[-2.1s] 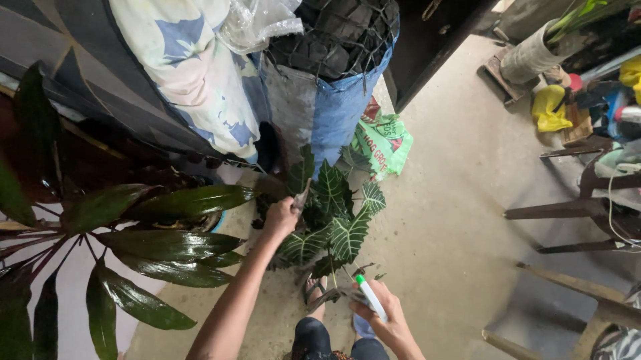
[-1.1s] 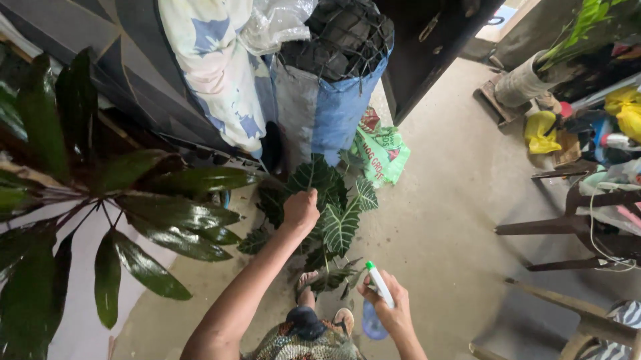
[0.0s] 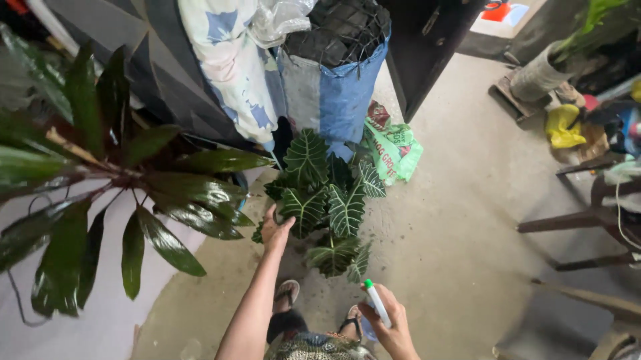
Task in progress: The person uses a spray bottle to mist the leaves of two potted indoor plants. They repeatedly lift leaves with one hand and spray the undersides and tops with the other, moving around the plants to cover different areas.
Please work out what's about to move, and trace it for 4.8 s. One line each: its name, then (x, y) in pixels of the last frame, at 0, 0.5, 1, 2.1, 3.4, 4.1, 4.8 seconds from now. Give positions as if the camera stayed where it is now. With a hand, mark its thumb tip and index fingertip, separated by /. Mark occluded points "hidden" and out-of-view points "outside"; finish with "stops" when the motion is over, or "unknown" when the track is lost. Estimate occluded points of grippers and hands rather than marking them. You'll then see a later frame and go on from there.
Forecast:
blue spray bottle with white head and green nozzle: (374, 312) (311, 299) (299, 304) (294, 306) (289, 304) (289, 303) (281, 314)
left hand: (293, 217)/(275, 205) (303, 208)/(297, 201) (295, 198)/(293, 199) (293, 208)/(286, 204) (302, 221)/(303, 218) (289, 236)/(295, 231) (305, 248)/(314, 226)
right hand: (361, 305)/(361, 288) (305, 290)/(308, 280) (293, 295)/(299, 277) (292, 301)/(295, 281) (284, 298)/(288, 287) (281, 295)/(288, 281) (276, 311)/(279, 298)

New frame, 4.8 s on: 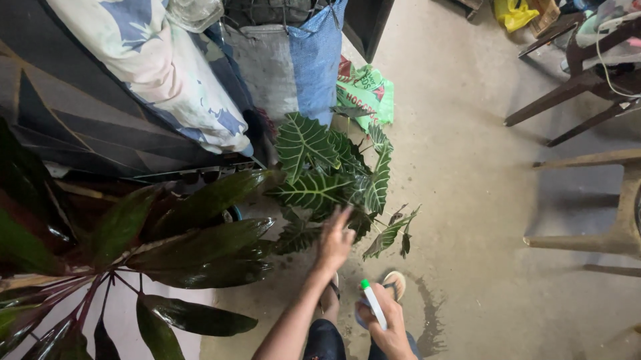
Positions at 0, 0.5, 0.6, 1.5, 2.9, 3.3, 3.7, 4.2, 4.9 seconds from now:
blue spray bottle with white head and green nozzle: (370, 308) (375, 318) (378, 318) (413, 343) (402, 336) (408, 342) (407, 359) (403, 349) (407, 334)
left hand: (350, 231)/(349, 206) (355, 249)/(358, 220) (348, 244)/(345, 214) (361, 239)/(335, 212) (365, 210)/(363, 199) (372, 279)/(403, 282) (361, 241)/(381, 227) (359, 208)/(375, 196) (350, 175)/(355, 172)
right hand: (363, 308)/(358, 294) (371, 315)/(363, 298) (371, 310)/(367, 296) (399, 332)/(402, 316) (389, 327)/(390, 310) (398, 331)/(402, 314) (398, 348)/(401, 331) (391, 339)/(393, 323) (393, 318)/(396, 312)

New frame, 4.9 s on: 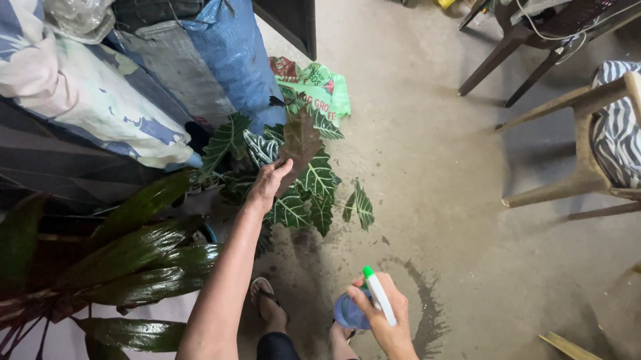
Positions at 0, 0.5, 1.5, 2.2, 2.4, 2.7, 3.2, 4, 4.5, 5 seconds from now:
blue spray bottle with white head and green nozzle: (366, 303) (371, 301) (368, 300) (368, 305) (366, 305) (367, 305) (346, 319) (340, 313) (337, 311) (343, 310)
left hand: (292, 161)/(299, 159) (291, 158)/(296, 152) (293, 159)/(295, 151) (331, 202)/(334, 200) (341, 227)/(342, 213) (310, 253)/(308, 245) (289, 228)/(246, 226) (265, 226)/(271, 227) (285, 228)/(270, 223) (284, 226)/(283, 231)
right hand: (350, 289)/(353, 284) (352, 287)/(358, 287) (348, 287)/(355, 285) (350, 292)/(355, 289) (350, 296)/(354, 275) (355, 298)/(359, 276) (333, 318)/(332, 296) (329, 313)/(328, 305) (335, 315)/(322, 292) (335, 309)/(340, 310)

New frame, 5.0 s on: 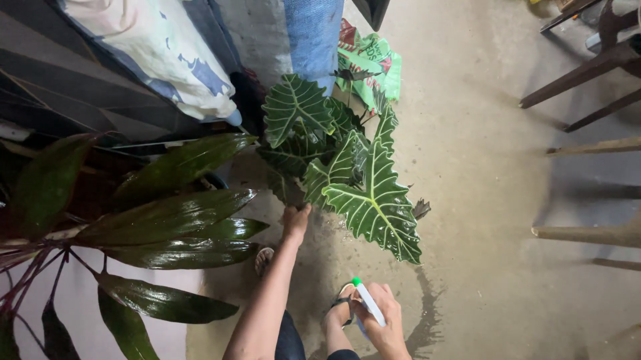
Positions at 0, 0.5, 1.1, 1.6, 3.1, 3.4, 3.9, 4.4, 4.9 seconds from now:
blue spray bottle with white head and green nozzle: (367, 309) (365, 309) (361, 301) (341, 304) (359, 300) (356, 305) (347, 302) (353, 303) (363, 299)
left hand: (309, 204)/(306, 207) (306, 205)/(304, 202) (270, 202)/(267, 197) (276, 175)/(282, 191) (300, 207)/(297, 187) (291, 188)/(271, 175) (307, 171)/(308, 165) (301, 168)/(306, 168) (297, 171)/(299, 175)
right hand: (358, 306)/(364, 308) (364, 311)/(358, 306) (359, 310)/(350, 288) (335, 305)/(322, 287) (348, 297)/(348, 291) (353, 313)/(343, 281) (340, 298)/(336, 274) (348, 308)/(341, 295) (347, 290)/(352, 284)

